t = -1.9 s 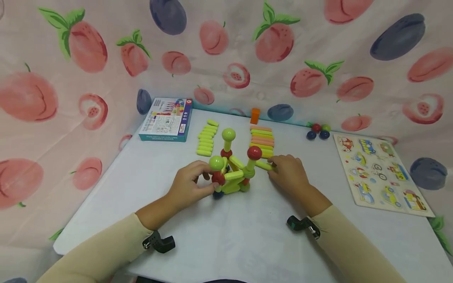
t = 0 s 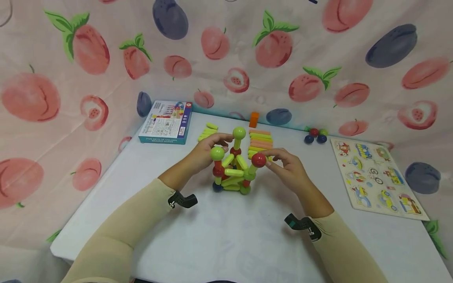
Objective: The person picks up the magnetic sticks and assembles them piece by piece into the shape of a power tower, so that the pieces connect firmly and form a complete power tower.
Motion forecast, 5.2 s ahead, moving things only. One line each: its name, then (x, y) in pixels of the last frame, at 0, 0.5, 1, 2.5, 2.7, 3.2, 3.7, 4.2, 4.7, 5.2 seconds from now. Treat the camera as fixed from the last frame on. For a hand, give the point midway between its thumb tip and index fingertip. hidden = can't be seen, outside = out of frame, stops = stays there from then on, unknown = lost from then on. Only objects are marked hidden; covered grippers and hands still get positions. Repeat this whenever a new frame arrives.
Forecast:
magnetic stick and ball tower: (235, 170) (235, 170) (235, 170) (235, 171) (235, 171) (239, 174) (241, 180) (242, 180) (243, 185) (244, 190)
long lime green magnetic stick: (260, 154) (248, 155) (246, 155) (243, 154) (243, 155) (245, 156) (243, 162) (243, 162) (239, 163) (235, 171)
left hand: (233, 143) (237, 149) (239, 146) (241, 149) (241, 150) (236, 155) (234, 169) (232, 173) (228, 193) (225, 165)
right hand: (264, 157) (245, 155) (244, 154) (249, 176) (249, 176) (255, 172) (257, 168) (263, 181) (260, 191) (264, 163)

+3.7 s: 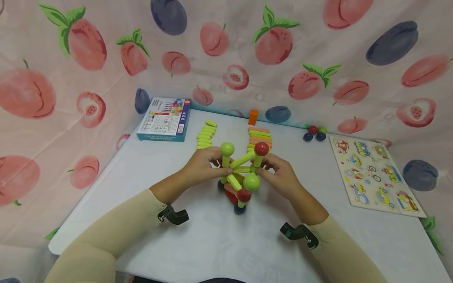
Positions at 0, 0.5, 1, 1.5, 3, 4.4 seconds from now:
magnetic stick and ball tower: (241, 178) (241, 178) (242, 182) (244, 188) (245, 188) (247, 194)
long lime green magnetic stick: (243, 160) (242, 160) (238, 160) (234, 169) (235, 170) (246, 191)
long yellow magnetic stick: (264, 157) (264, 157) (264, 157) (257, 155) (250, 171) (244, 177)
left hand: (233, 167) (231, 171) (228, 191) (225, 163) (237, 162) (232, 197)
right hand: (256, 165) (262, 178) (260, 188) (264, 161) (251, 170) (249, 173)

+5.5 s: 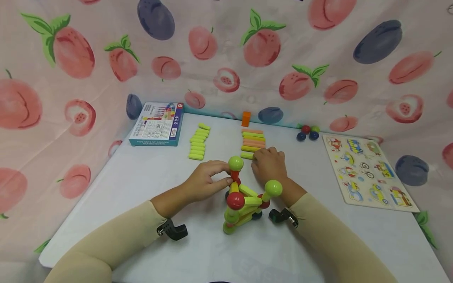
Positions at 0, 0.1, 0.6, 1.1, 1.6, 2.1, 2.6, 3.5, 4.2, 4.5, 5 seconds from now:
magnetic stick and ball tower: (246, 202) (245, 202) (245, 202) (246, 202) (246, 201) (248, 196) (248, 168) (249, 160) stops
long lime green magnetic stick: (252, 202) (252, 202) (252, 202) (253, 203) (254, 204) (258, 195) (257, 163) (256, 156) stops
long yellow magnetic stick: (234, 189) (234, 189) (234, 189) (236, 189) (236, 190) (238, 187) (238, 158) (238, 149) stops
long lime green magnetic stick: (247, 156) (249, 159) (262, 173) (252, 183) (252, 183) (252, 177) (250, 150) (252, 141) stops
left hand: (235, 176) (236, 176) (236, 177) (238, 177) (239, 179) (236, 176) (235, 151) (238, 141) (238, 143) (238, 144) (202, 156)
right hand: (254, 161) (254, 163) (261, 177) (255, 186) (271, 194) (266, 191) (264, 162) (265, 149) (267, 154) stops

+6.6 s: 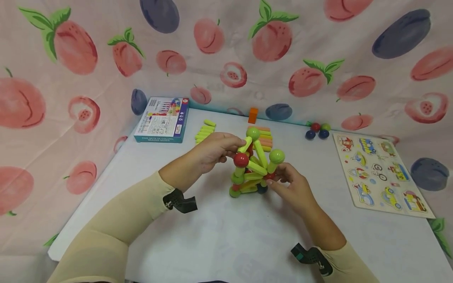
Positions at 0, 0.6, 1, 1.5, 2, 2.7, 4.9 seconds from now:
magnetic stick and ball tower: (252, 168) (252, 168) (252, 168) (252, 168) (251, 173) (247, 177) (247, 177)
long lime green magnetic stick: (260, 154) (260, 154) (260, 153) (260, 154) (256, 155) (251, 159) (252, 161)
short lime green magnetic stick: (245, 145) (245, 145) (246, 145) (247, 147) (246, 155) (241, 160) (242, 161)
short lime green magnetic stick: (200, 149) (200, 149) (200, 149) (200, 149) (200, 149) (202, 151) (252, 149)
left hand: (247, 145) (243, 144) (246, 134) (246, 136) (240, 154) (203, 151) (236, 150)

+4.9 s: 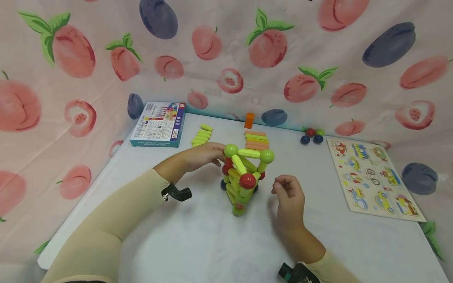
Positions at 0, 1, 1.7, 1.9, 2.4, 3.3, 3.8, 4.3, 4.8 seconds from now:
short lime green magnetic stick: (239, 165) (254, 174) (251, 176) (252, 176) (251, 176) (251, 176) (256, 167) (259, 162) (258, 162)
short lime green magnetic stick: (249, 153) (234, 172) (232, 173) (232, 173) (233, 173) (230, 173) (241, 176) (250, 176) (247, 175)
short lime green magnetic stick: (199, 151) (199, 151) (203, 153) (203, 154) (239, 146) (242, 161) stops
left hand: (233, 155) (236, 205) (203, 154) (204, 154) (242, 146) (226, 162) (224, 185) (212, 158) (212, 149)
right hand: (272, 181) (257, 176) stops

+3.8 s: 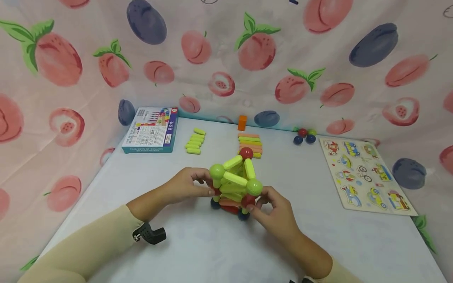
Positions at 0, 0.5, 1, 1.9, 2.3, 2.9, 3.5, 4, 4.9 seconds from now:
short lime green magnetic stick: (236, 179) (245, 179) (242, 178) (241, 178) (252, 179) (259, 178) stops
short lime green magnetic stick: (232, 163) (234, 164) (233, 164) (233, 164) (234, 170) (241, 182) stops
short lime green magnetic stick: (193, 151) (198, 152) (201, 153) (245, 137) (235, 140) (225, 157) stops
short lime green magnetic stick: (193, 146) (193, 146) (193, 146) (193, 146) (193, 146) (193, 146) (194, 149) (238, 140) (266, 150)
left hand: (218, 189) (206, 162) (206, 153) (241, 139) (232, 168) (215, 166) (196, 150) (238, 139) (200, 146)
right hand: (250, 201) (260, 193) (258, 193) (257, 195) (261, 187) (260, 175) (271, 180) (268, 143) (267, 150)

